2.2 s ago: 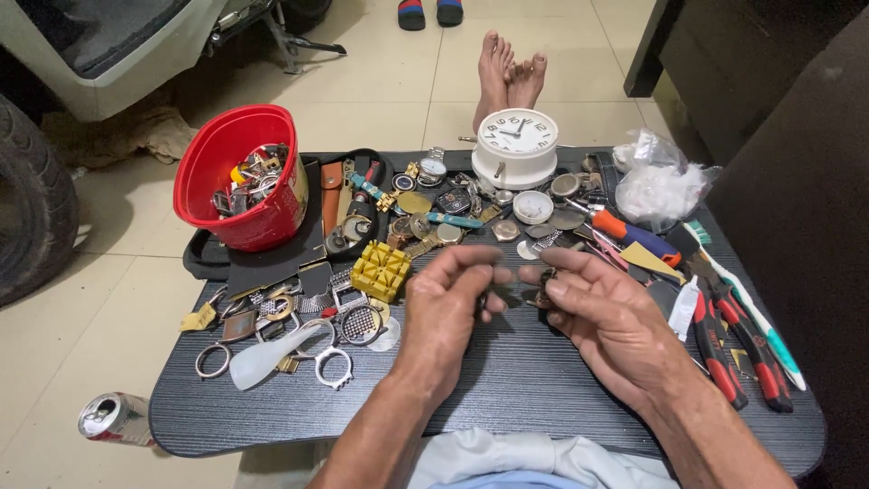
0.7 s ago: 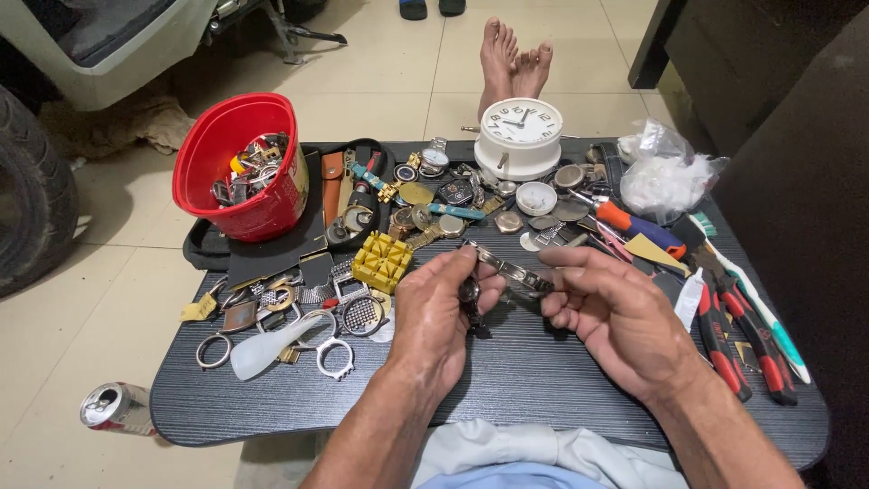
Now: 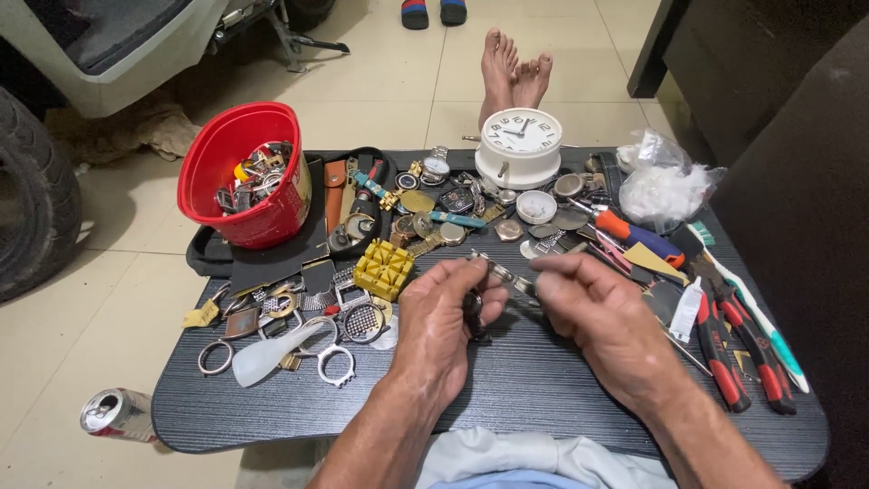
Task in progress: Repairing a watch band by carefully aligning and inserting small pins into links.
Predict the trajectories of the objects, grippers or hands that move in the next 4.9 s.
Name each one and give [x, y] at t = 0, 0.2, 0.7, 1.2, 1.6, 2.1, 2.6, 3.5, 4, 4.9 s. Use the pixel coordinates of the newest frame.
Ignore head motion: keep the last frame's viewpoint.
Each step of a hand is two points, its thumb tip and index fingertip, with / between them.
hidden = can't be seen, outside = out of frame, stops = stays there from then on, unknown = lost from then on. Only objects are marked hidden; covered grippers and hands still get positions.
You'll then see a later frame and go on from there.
metal link wristwatch: [494, 280] [498, 281] [521, 292] [520, 289] [525, 293] [529, 298] [531, 308] [525, 314] [517, 310] [514, 311]
left hand: [481, 267]/[486, 265] [500, 279]/[503, 281] [498, 288]/[499, 259] [506, 296]/[512, 272] [507, 301]/[515, 285] [514, 305]/[506, 272] [517, 310]/[509, 274] [508, 317]/[506, 281] [502, 315]/[499, 287] [493, 322]/[500, 279]
right hand: [548, 288]/[530, 271] [521, 298]/[505, 290] [548, 287]/[533, 292] [550, 285]/[540, 287] [547, 299]/[535, 284] [550, 294]/[544, 276] [547, 300]/[541, 276] [540, 319]/[535, 286] [536, 320]/[517, 309] [531, 327]/[516, 284]

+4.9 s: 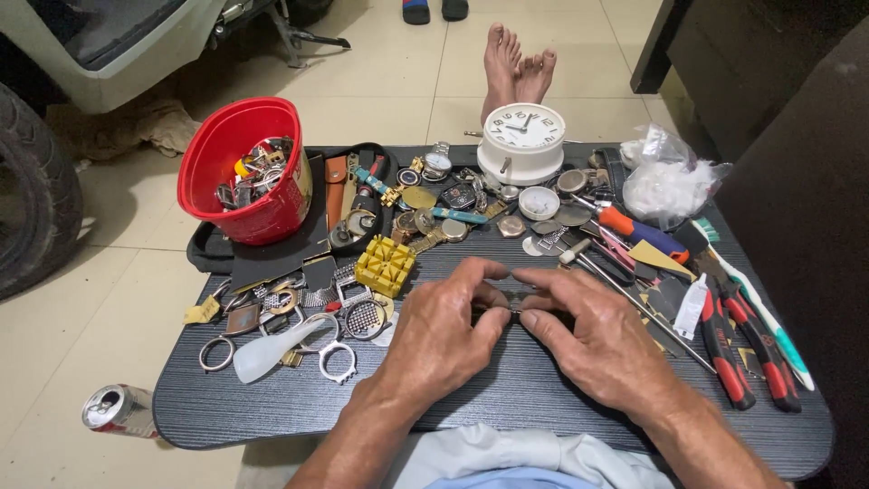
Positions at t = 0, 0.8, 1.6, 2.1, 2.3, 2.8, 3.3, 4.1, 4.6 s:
metal link wristwatch: [515, 304] [531, 308] [527, 310] [531, 309] [531, 310] [529, 309] [532, 311] [518, 309] [524, 315]
small watchmaker's hammer: [635, 303] [599, 273] [557, 307] [564, 299] [553, 308] [557, 305] [578, 290] [546, 299] [578, 277]
right hand: [532, 320]/[516, 277] [607, 278]/[620, 278] [573, 326]/[568, 316] [578, 323]/[574, 308] [572, 329]/[566, 320] [573, 328]/[570, 321] [591, 311]/[595, 301] [535, 317]/[533, 325] [587, 298]/[582, 277]

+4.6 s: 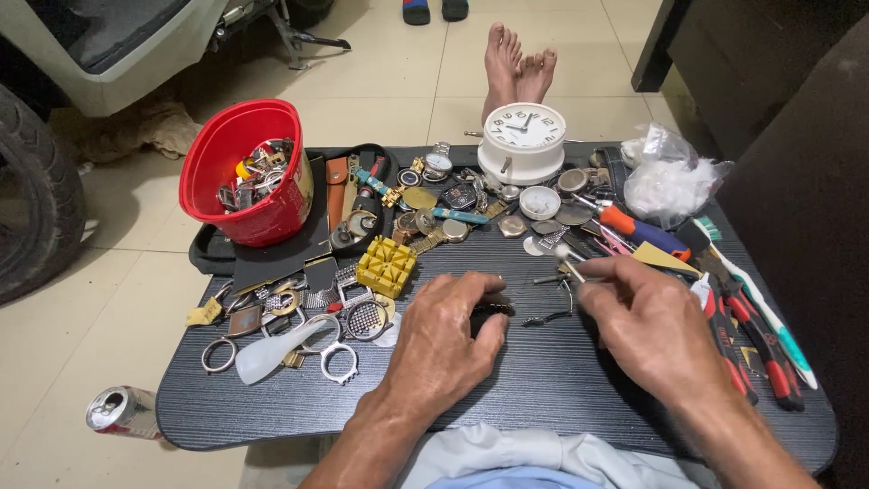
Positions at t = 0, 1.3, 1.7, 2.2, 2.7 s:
metal link wristwatch: [527, 315] [522, 288] [525, 291] [529, 300] [530, 296]
small watchmaker's hammer: [580, 277] [671, 355] stops
left hand: [496, 322]/[501, 289] [504, 293]/[525, 273] [505, 297]/[513, 268] [503, 299]/[509, 267] [502, 300]/[522, 287]
right hand: [589, 297]/[584, 277] [541, 294]/[533, 278] [543, 298]/[552, 267] [551, 302]/[539, 283] [552, 296]/[551, 268]

